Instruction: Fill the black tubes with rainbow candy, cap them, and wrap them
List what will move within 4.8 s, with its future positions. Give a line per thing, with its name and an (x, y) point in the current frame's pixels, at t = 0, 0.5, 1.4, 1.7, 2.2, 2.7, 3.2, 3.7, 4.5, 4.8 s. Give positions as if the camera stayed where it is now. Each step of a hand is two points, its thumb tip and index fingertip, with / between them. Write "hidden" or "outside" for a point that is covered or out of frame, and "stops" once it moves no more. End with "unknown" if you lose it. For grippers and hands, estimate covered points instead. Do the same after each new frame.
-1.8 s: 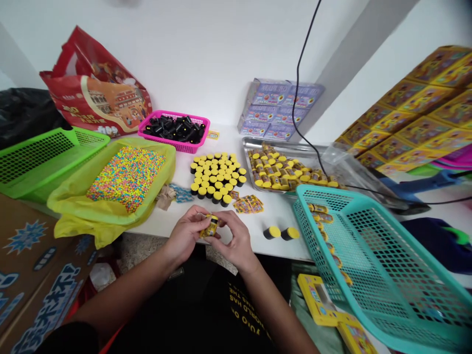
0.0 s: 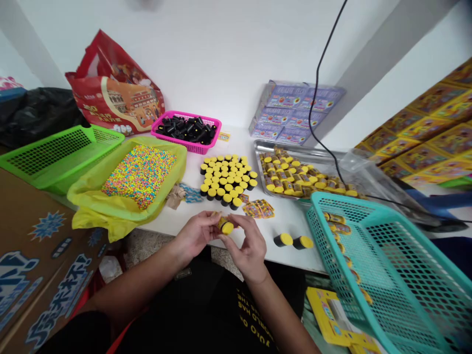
left hand: (221, 215)/(217, 217) (224, 213)/(223, 215) (225, 212)/(223, 217) (224, 213)/(223, 216) (224, 216)/(224, 221) (224, 213)/(223, 218) (223, 213)/(218, 211) (223, 220)/(218, 213) (229, 237)/(232, 219) (232, 241)/(235, 222)
right hand: (223, 232)/(228, 217) (223, 232)/(228, 218) (227, 230)/(227, 220) (225, 228)/(224, 216) (225, 230)/(221, 223) (226, 229)/(222, 220) (221, 227)/(227, 220) (228, 228)/(229, 219) (228, 233)/(228, 220) (228, 232)/(232, 222)

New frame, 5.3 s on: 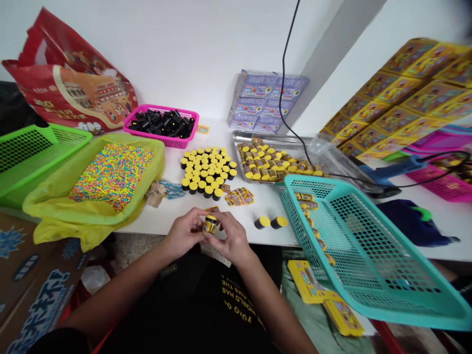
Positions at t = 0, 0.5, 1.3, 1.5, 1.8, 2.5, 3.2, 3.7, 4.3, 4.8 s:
black tube with yellow cap: (211, 223) (214, 222) (215, 215) (218, 214) (225, 209) (234, 215) (236, 215) (236, 215) (224, 224) (221, 228)
yellow printed wrapper sleeve: (210, 226) (212, 224) (209, 222) (212, 219) (213, 221) (208, 217) (212, 235) (208, 226) stops
left hand: (211, 237)/(210, 218) (209, 220)/(210, 215) (211, 230)/(206, 224) (210, 222)/(207, 227) (206, 226)/(205, 231) (200, 221)/(201, 225) (207, 225)/(212, 227) (206, 219)/(200, 223) (203, 214)/(197, 221) (203, 215)/(198, 222)
right hand: (206, 232)/(209, 216) (209, 229)/(214, 216) (216, 215)/(221, 211) (219, 212)/(223, 210) (231, 207)/(234, 206) (230, 219)/(232, 214) (217, 229)/(219, 232) (233, 220)/(239, 229) (218, 228)/(224, 221) (216, 232)/(217, 220)

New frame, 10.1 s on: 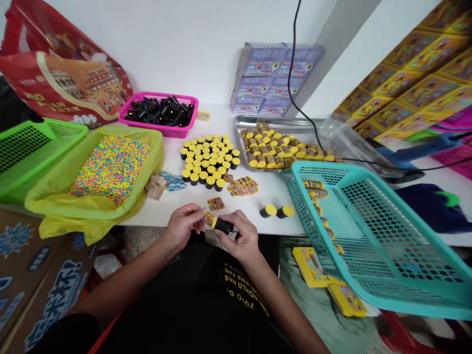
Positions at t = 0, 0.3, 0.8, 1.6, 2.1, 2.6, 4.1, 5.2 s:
left hand: (207, 210)/(203, 216) (206, 210)/(204, 218) (207, 209)/(205, 214) (204, 209)/(202, 213) (205, 209)/(203, 215) (205, 211)/(204, 216) (202, 209)/(198, 208) (210, 206)/(209, 203)
right hand: (218, 229)/(219, 221) (219, 226)/(222, 219) (218, 223)/(224, 219) (223, 223)/(228, 216) (220, 224)/(225, 217) (217, 226)/(224, 222) (213, 227)/(214, 213) (214, 227)/(218, 209)

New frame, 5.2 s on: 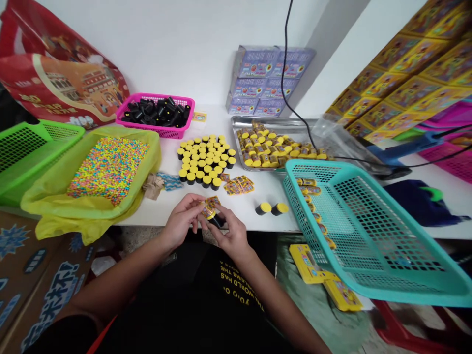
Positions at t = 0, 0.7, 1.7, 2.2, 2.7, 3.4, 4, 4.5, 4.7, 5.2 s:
black tube with yellow cap: (215, 218) (224, 213) (219, 213) (220, 213) (218, 215) stops
right hand: (210, 224)/(214, 206) (216, 219)/(226, 210) (216, 218)/(218, 207) (216, 219)/(223, 201) (214, 220)/(216, 206) (211, 221)/(217, 202) (210, 220)/(212, 207) (211, 221)/(215, 211) (211, 222)/(213, 207) (212, 219)/(212, 208)

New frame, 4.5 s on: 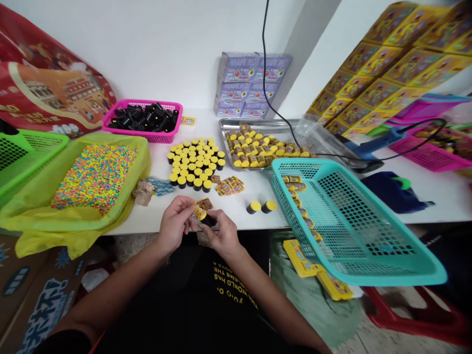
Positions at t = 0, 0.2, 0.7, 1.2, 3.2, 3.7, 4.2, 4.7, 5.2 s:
black tube with yellow cap: (206, 218) (206, 218) (206, 218) (208, 216) (222, 225) (225, 222) (229, 219) (220, 216) (218, 217)
right hand: (202, 224)/(206, 213) (202, 225)/(204, 209) (203, 222)/(202, 211) (204, 222)/(209, 210) (212, 210)/(214, 211) unknown

